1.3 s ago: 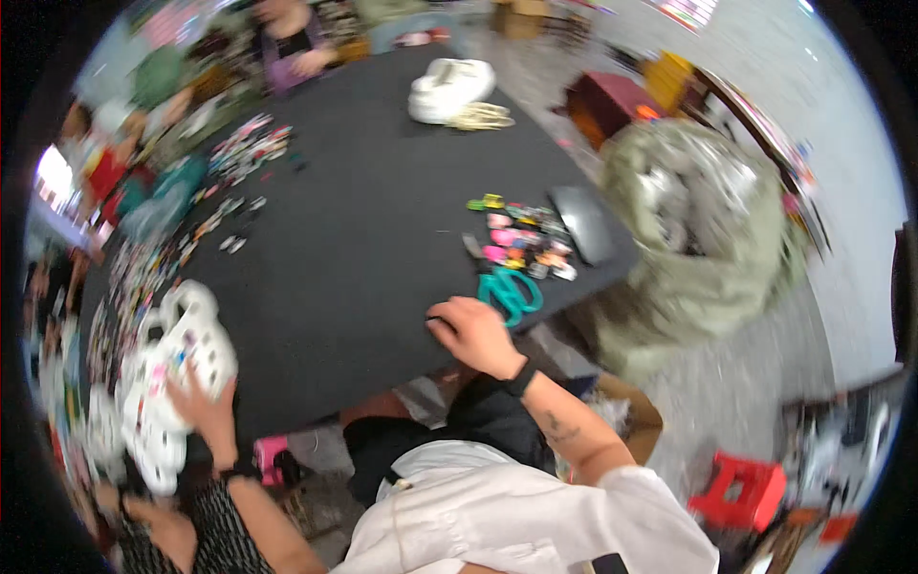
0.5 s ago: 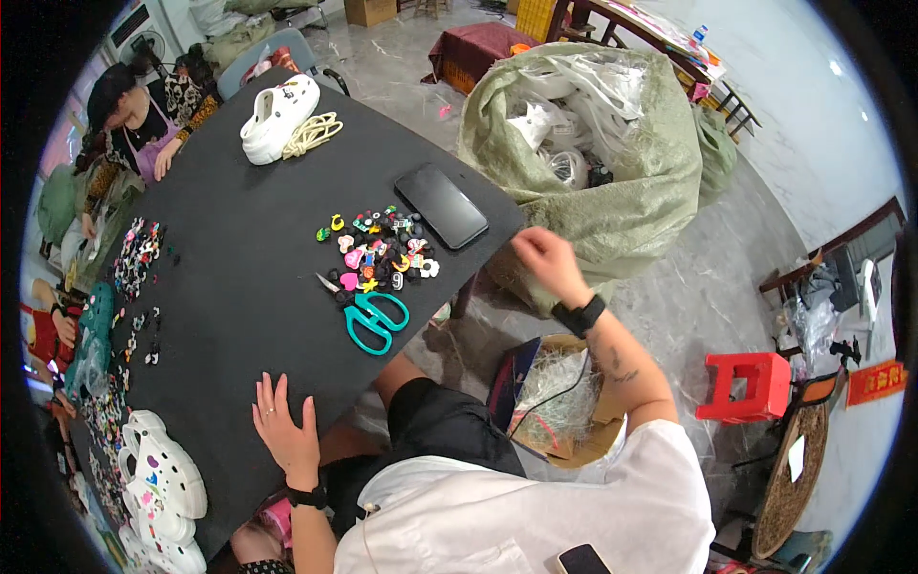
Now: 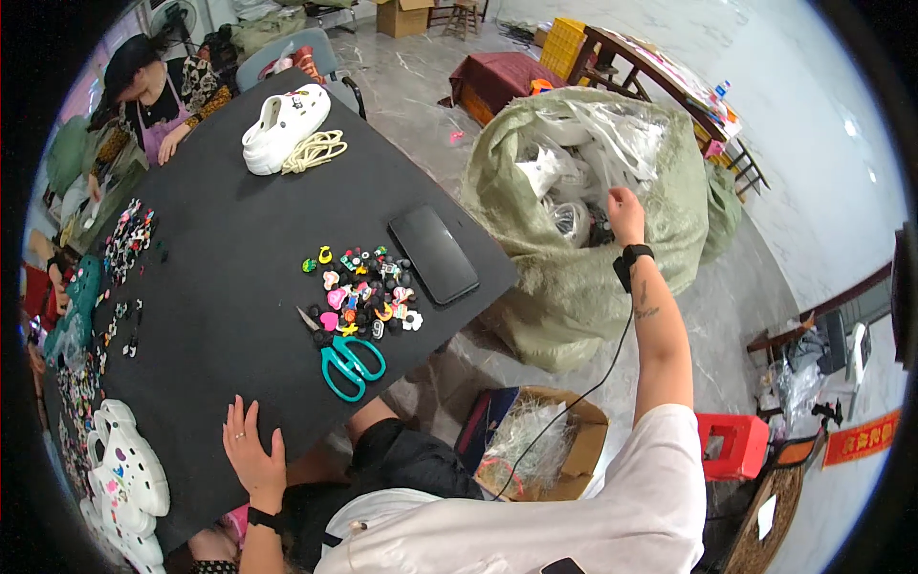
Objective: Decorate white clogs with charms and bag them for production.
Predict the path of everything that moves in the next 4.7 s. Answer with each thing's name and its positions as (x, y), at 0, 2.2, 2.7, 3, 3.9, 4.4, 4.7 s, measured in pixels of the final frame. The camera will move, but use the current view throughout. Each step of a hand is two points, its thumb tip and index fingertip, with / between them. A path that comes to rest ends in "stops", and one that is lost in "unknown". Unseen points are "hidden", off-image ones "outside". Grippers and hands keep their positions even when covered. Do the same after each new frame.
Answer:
white clog with pink bone and bus charms: hidden (630, 209) (117, 432) (175, 435) (204, 416) (203, 410) (211, 399)
white clog with blue flip-flop and letter charms: hidden (605, 268) (173, 507) (187, 490) (201, 475) (203, 471) (209, 459)
clear plastic shoe bag: (620, 155) (633, 203) (136, 455) (202, 469) (230, 458) stops
left hand: (272, 432)/(252, 403) (292, 422)/(266, 397) (225, 460)/(238, 423) (205, 521)/(196, 490) (253, 524)/(219, 502) (257, 522)/(222, 500) (239, 517)/(212, 493)
right hand: (610, 197)/(615, 190) (734, 75)/(696, 58) unknown

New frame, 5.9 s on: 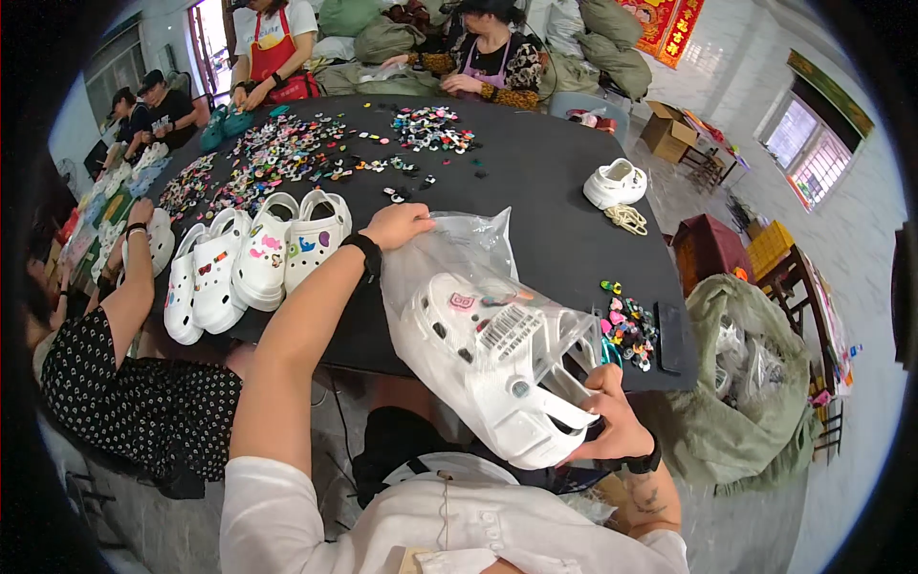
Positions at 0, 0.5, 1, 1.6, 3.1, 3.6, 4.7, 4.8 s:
white clog with pink bone and bus charms: (524, 352) (548, 328) (541, 319) (580, 349) (655, 314) (521, 312) (521, 326) (521, 326)
white clog with blue flip-flop and letter charms: (488, 370) (531, 349) (518, 340) (549, 368) (610, 328) (447, 312) stops
clear plastic shoe bag: (473, 309) (508, 301) (485, 287) (445, 266) (471, 290) (486, 306) stops
left hand: (431, 225)/(418, 226) (430, 198)/(424, 204) (472, 296)/(489, 285) (357, 242)/(384, 244) (453, 393)/(479, 377) (400, 402)/(391, 390) (451, 428)/(450, 408) (449, 426)/(447, 409)
right hand: (556, 465)/(574, 417) (566, 447)/(587, 381) (597, 431)/(594, 326) (624, 438)/(626, 377) (609, 440)/(657, 376) (470, 402)/(469, 372) (593, 360)/(610, 343) (594, 363)/(611, 341)

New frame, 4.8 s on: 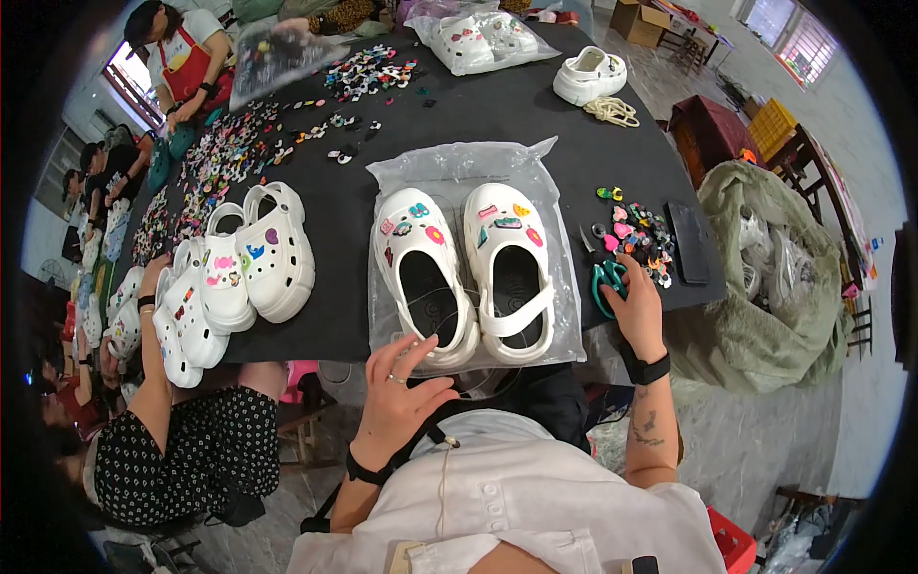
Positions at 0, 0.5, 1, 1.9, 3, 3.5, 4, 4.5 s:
teal scissors: (607, 278) (620, 356) (557, 401) (544, 397) (608, 253) (601, 254) (611, 270) (611, 270)
thin clear plastic tie: (480, 387) (467, 385) (466, 392) (460, 393) (246, 381) (282, 385) (315, 396) (470, 394)
left hand: (452, 401)/(446, 384) (444, 407)/(438, 389) (446, 419)/(437, 400) (444, 420)/(436, 401) (271, 405)/(283, 387) (303, 405)/(317, 385) (327, 417)/(340, 398) (529, 489)/(539, 479)
right hand: (607, 288)/(622, 260) (622, 390)/(613, 310) (565, 436)/(532, 381) (547, 419)/(520, 381) (597, 273)/(607, 249) (587, 274)/(593, 254) (604, 253)/(619, 235) (519, 431)/(501, 397)

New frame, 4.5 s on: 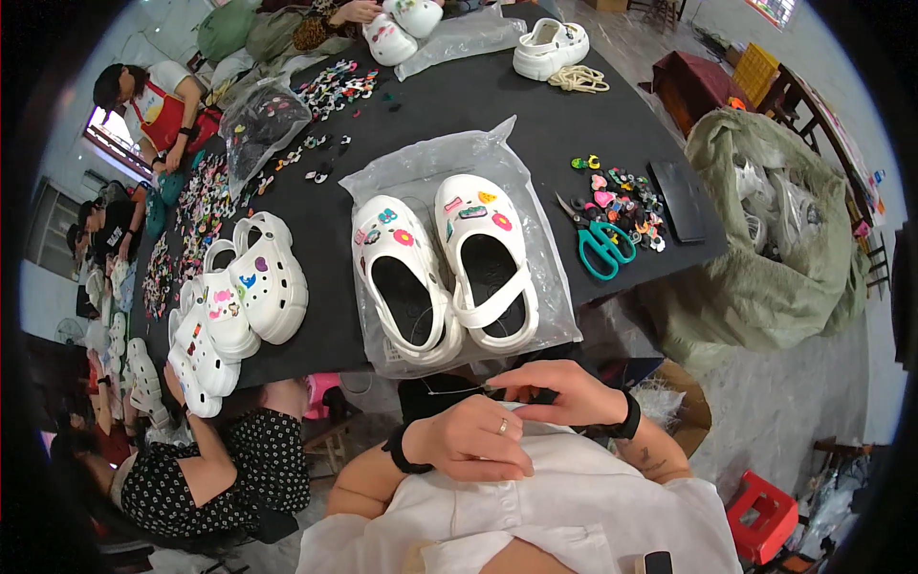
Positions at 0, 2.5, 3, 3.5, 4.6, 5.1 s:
white clog with pink bone and bus charms: (485, 261) (485, 261) (478, 254) (429, 284) (412, 257) (412, 257)
white clog with blue flip-flop and letter charms: (404, 277) (404, 266) (407, 256) (427, 188) (507, 256) (507, 256)
left hand: (520, 480)/(532, 469) (477, 262)/(422, 249) (443, 252)/(425, 243) (372, 244)/(389, 231) (502, 324)/(530, 283) (483, 353)/(477, 305)

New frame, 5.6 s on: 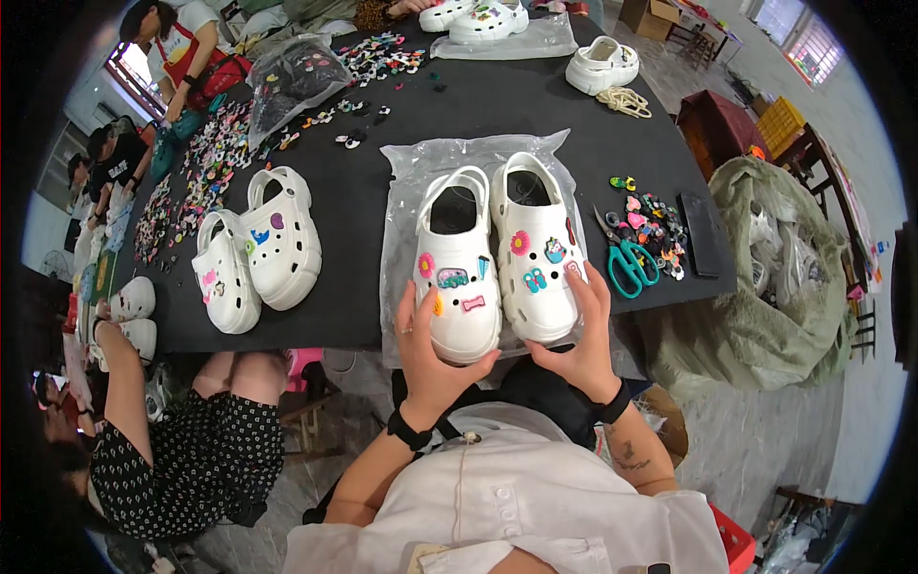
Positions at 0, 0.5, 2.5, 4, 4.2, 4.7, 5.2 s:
small blue shoe charm: (482, 267) (486, 272) (505, 302) (499, 296) (503, 295) (506, 294) (630, 223)
left hand: (490, 351)/(433, 290) (456, 335)/(410, 290) (500, 352)/(473, 278) (511, 358)/(464, 259) (504, 355)/(471, 264) (499, 357)/(479, 268) (486, 336)/(449, 239)
right hand: (533, 344)/(574, 271) (547, 333)/(556, 301) (517, 318)/(523, 306) (505, 307)/(518, 291) (507, 308)/(522, 299) (517, 308)/(525, 299) (637, 228)/(630, 247)

